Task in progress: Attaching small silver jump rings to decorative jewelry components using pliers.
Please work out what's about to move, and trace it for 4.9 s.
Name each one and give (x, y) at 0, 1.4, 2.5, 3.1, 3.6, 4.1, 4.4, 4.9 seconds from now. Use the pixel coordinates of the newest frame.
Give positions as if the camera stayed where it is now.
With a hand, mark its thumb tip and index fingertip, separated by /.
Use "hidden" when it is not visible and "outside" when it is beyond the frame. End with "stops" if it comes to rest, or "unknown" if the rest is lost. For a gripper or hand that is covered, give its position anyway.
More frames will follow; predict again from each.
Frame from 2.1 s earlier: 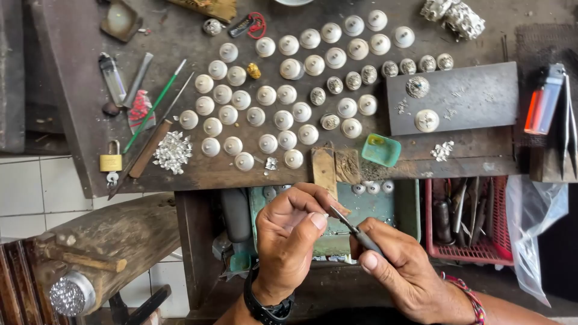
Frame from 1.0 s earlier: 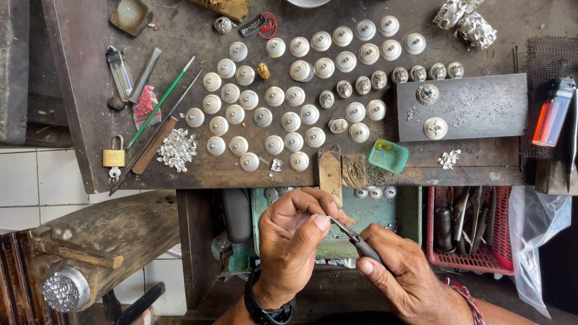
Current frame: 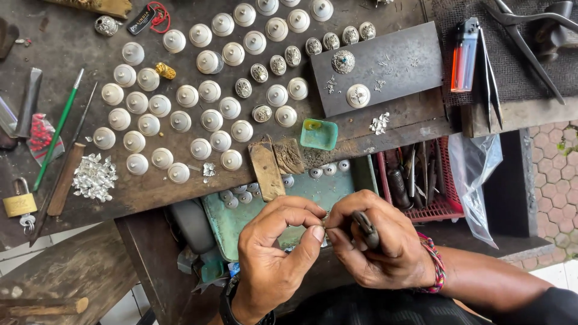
grey-handled pliers: (365, 227) (296, 235) (352, 233) (368, 216) (370, 212) (422, 98) (432, 95) (396, 138)
tiny silver wire piece: (325, 223) (255, 219) (292, 229) (315, 229) (336, 218) hidden hidden hidden
left hand: (318, 226)/(320, 229) (246, 225)/(246, 227) (282, 226)/(284, 235) (306, 227)/(315, 231) (326, 221)/(329, 219) (337, 212)/(332, 207) (339, 212)/(337, 209) (214, 205)/(218, 197)
right hand: (334, 235)/(355, 216) (301, 259)/(302, 260) (317, 242)/(352, 247) (320, 232)/(345, 224) (349, 212)/(359, 215) (409, 115)/(408, 113) (414, 113)/(425, 132) (373, 150)/(370, 149)

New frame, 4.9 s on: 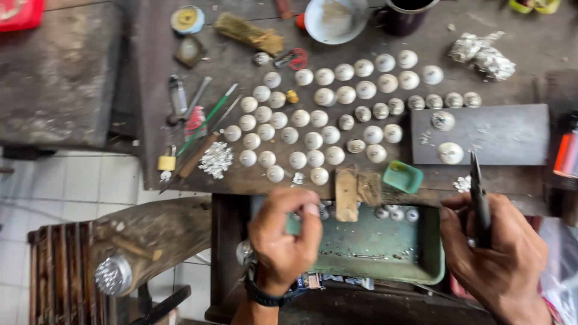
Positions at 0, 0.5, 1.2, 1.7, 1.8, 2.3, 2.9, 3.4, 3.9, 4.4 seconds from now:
grey-handled pliers: (479, 200) (470, 205) (464, 260) (444, 270) (447, 267) (445, 261) (384, 249) (366, 250) (367, 250) (369, 255)
tiny silver wire piece: hidden hidden hidden (404, 246) (402, 247) (398, 247) (351, 227) (338, 222) stops
left hand: (308, 204)/(313, 199) (280, 189)/(275, 180) (365, 226)/(344, 211) (392, 244)/(374, 230) (394, 247)/(376, 232) (393, 248)/(394, 247) (348, 229)/(348, 234) (331, 222)/(329, 227) stops
right hand: (451, 206)/(448, 203) (440, 205)/(447, 226) (415, 251)/(460, 249) (412, 252)/(446, 275) (411, 253)/(442, 269) (405, 253)/(437, 249) (383, 267)/(376, 273) (368, 266)/(356, 265) (366, 266)/(359, 266) (368, 268)/(375, 278)

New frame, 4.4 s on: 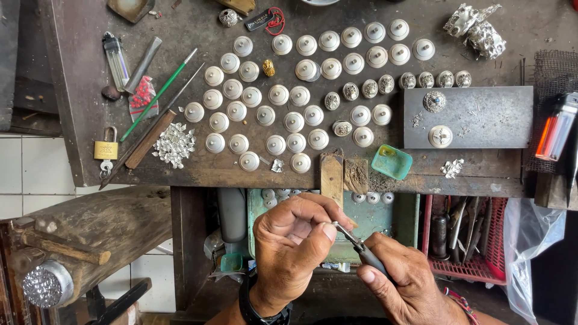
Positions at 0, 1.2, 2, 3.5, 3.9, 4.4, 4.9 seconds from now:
grey-handled pliers: (364, 252) (429, 239) (435, 272) (363, 251) (381, 255) (435, 272) (438, 257)
tiny silver wire piece: (335, 223) (377, 253) (380, 251) (333, 227) (341, 232) (395, 255) (396, 250)
left hand: (331, 226)/(330, 233) (371, 252)/(368, 259) (376, 246)/(376, 256) (330, 228)/(330, 231) (336, 232)/(339, 236) (392, 255)/(389, 258) (389, 249)/(390, 246)
right hand: (366, 269)/(369, 275) (392, 249)/(418, 265) (389, 260)/(426, 281) (369, 273)/(368, 275) (377, 277)/(379, 273) (399, 265)/(436, 268) (401, 253)/(436, 266)

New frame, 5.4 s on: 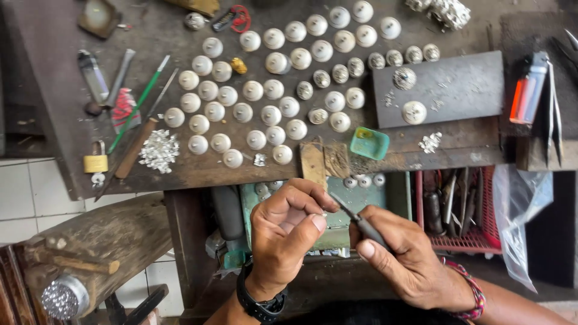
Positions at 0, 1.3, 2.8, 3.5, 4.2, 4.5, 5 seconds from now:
grey-handled pliers: (361, 224) (342, 230) (400, 234) (345, 233) (339, 234) (340, 233) (352, 235)
tiny silver wire piece: (325, 214) (309, 208) (367, 230) (311, 211) (306, 211) stops
left hand: (321, 220)/(320, 222) (303, 214)/(301, 217) (363, 228)/(362, 230) (305, 215)/(304, 217) (301, 217)/(298, 219) (301, 215)/(297, 218) (302, 217)/(303, 222)
right hand: (364, 246)/(359, 250) (345, 251)/(345, 255) (375, 234)/(393, 238) (348, 253)/(345, 261) (342, 254)/(341, 262) (343, 253)/(346, 258) (350, 254)/(355, 254)

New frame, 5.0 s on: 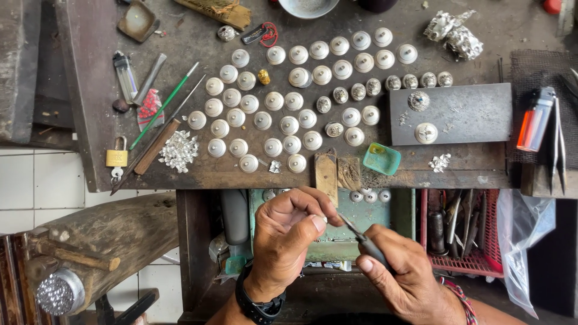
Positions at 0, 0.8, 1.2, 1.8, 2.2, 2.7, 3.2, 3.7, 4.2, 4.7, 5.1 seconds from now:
grey-handled pliers: (366, 243) (466, 206) (486, 148) (520, 153) (511, 165) (502, 170) (492, 176) (483, 181) (413, 236) (420, 235) (428, 225)
left hand: (321, 221)/(321, 226) (380, 240)/(385, 235) (382, 239)/(380, 227) (360, 265)/(356, 259) (397, 235)/(397, 238) (264, 173)/(262, 166) (277, 163)/(278, 159) (281, 167)/(282, 162) (360, 230)/(343, 236) (378, 229)/(363, 222) (380, 232)/(379, 229)
right hand: (364, 261)/(367, 263) (445, 202)/(457, 203) (481, 160)/(491, 172) (511, 153)/(524, 174) (496, 167)/(498, 165) (467, 181)/(464, 175) (458, 180)/(461, 175) (444, 172)/(463, 204) (408, 237)/(414, 240) (420, 237)/(427, 244) (392, 235)/(404, 241)

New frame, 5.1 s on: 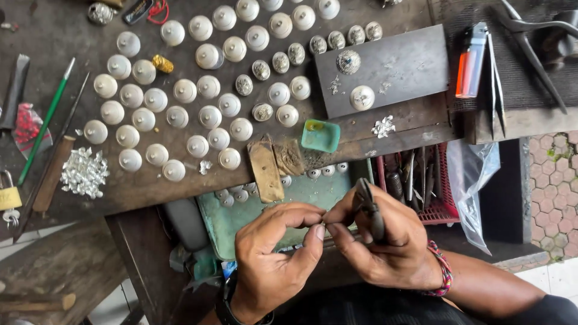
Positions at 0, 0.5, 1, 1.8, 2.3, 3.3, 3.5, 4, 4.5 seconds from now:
grey-handled pliers: (368, 206) (333, 222) (290, 236) (291, 236) (289, 236) (294, 236) (296, 234) (351, 239) (348, 243)
tiny silver wire piece: (323, 223) (280, 224) (246, 221) (249, 221) (249, 222) (252, 220) (253, 218) (296, 223) (294, 229)
left hand: (319, 224)/(320, 220) (274, 226)/(273, 231) (233, 226)/(227, 236) (237, 226)/(232, 236) (238, 225)/(231, 237) (241, 225)/(230, 237) (238, 223)/(232, 234) (282, 236)/(280, 245) (287, 235)/(286, 244)
right hand: (333, 225)/(347, 228) (316, 248)/(339, 248) (292, 257)/(287, 257) (293, 256)/(290, 253) (292, 256)/(293, 256) (296, 255)/(307, 255) (298, 254)/(314, 255) (320, 225)/(352, 242) (316, 235)/(353, 247)

